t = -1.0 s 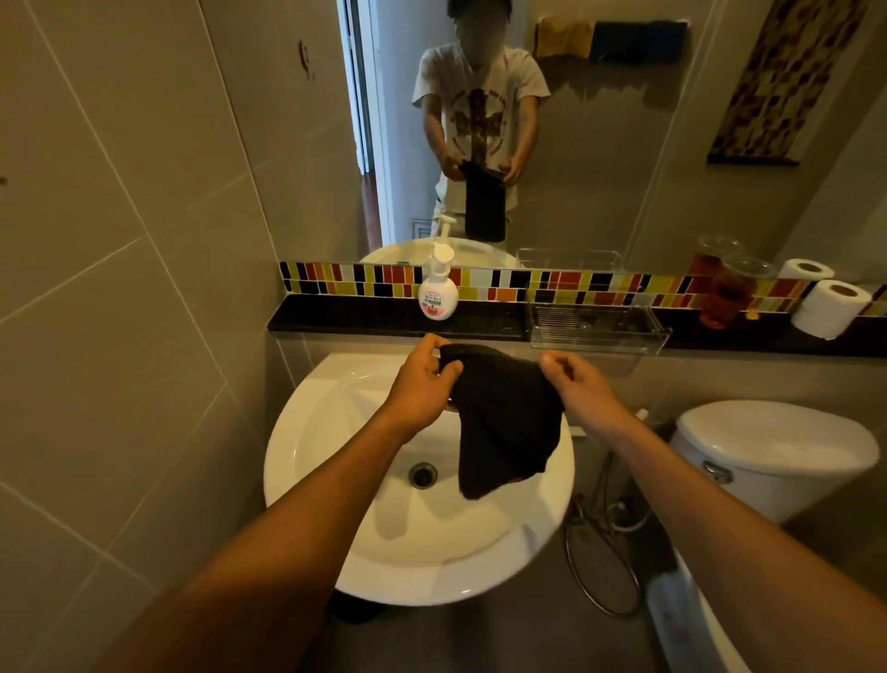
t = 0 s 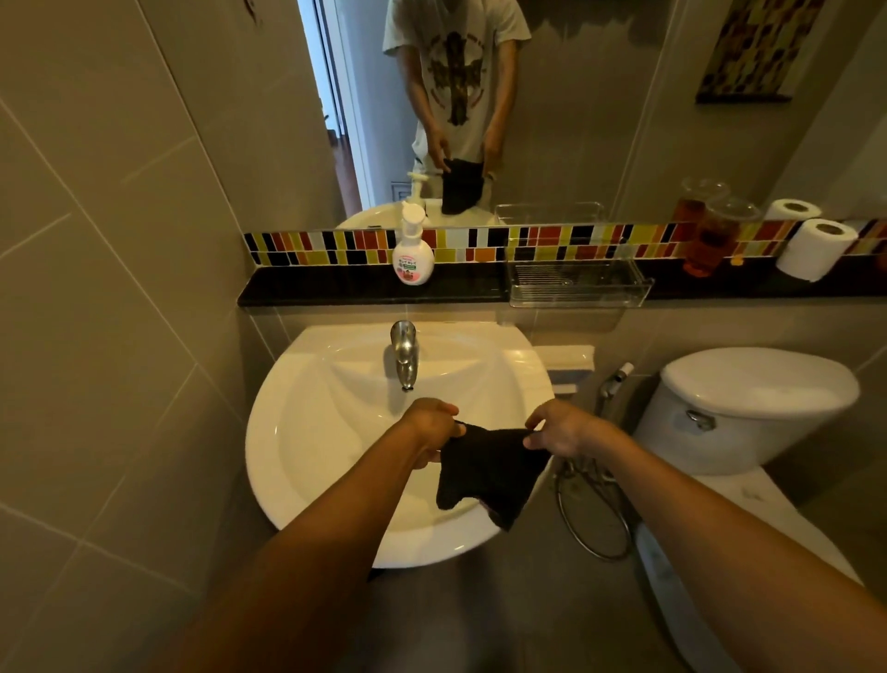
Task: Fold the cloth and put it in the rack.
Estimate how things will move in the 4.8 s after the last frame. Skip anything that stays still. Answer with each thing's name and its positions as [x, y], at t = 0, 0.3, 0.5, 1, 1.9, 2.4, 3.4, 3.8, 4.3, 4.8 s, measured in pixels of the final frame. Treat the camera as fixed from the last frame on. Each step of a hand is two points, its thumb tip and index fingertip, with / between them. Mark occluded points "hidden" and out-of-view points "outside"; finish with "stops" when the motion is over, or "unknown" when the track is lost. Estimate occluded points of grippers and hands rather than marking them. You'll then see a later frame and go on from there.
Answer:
black cloth: [492, 468] [498, 452] [527, 459] [521, 445] [552, 416] [561, 368] [602, 280] [581, 226] [552, 228] [550, 276]
left hand: [463, 433]/[462, 415] [468, 428]/[462, 398] [489, 460]/[465, 429] [487, 408]/[484, 403] [518, 398]/[519, 376] [549, 327]/[554, 305] [576, 245]/[575, 240] [552, 189]/[554, 189] [525, 206]/[528, 205] [534, 268]/[522, 282]
right hand: [524, 441]/[524, 421] [534, 412]/[525, 401] [538, 404]/[538, 389] [561, 440]/[553, 407] [596, 375]/[590, 374] [621, 332]/[616, 339] [645, 247]/[647, 252] [626, 196]/[627, 203] [589, 211]/[583, 210] [583, 258]/[584, 278]

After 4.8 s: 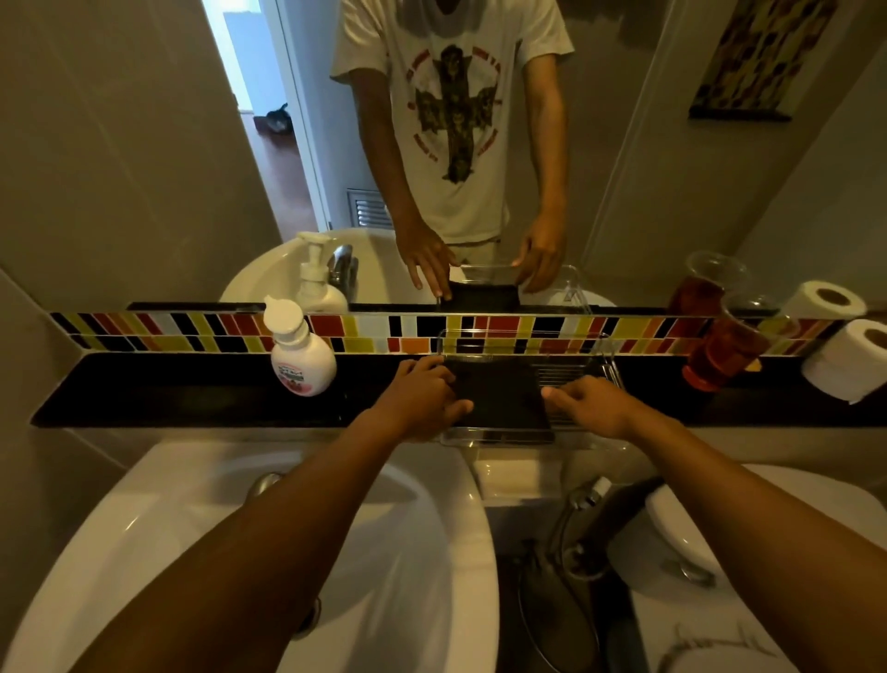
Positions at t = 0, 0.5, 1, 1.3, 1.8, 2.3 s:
left hand: [471, 401]/[456, 411] [460, 412]/[454, 419] outside/[358, 634] outside outside outside
right hand: [544, 390]/[545, 411] [506, 410]/[503, 416] [437, 636]/[445, 621] outside outside outside

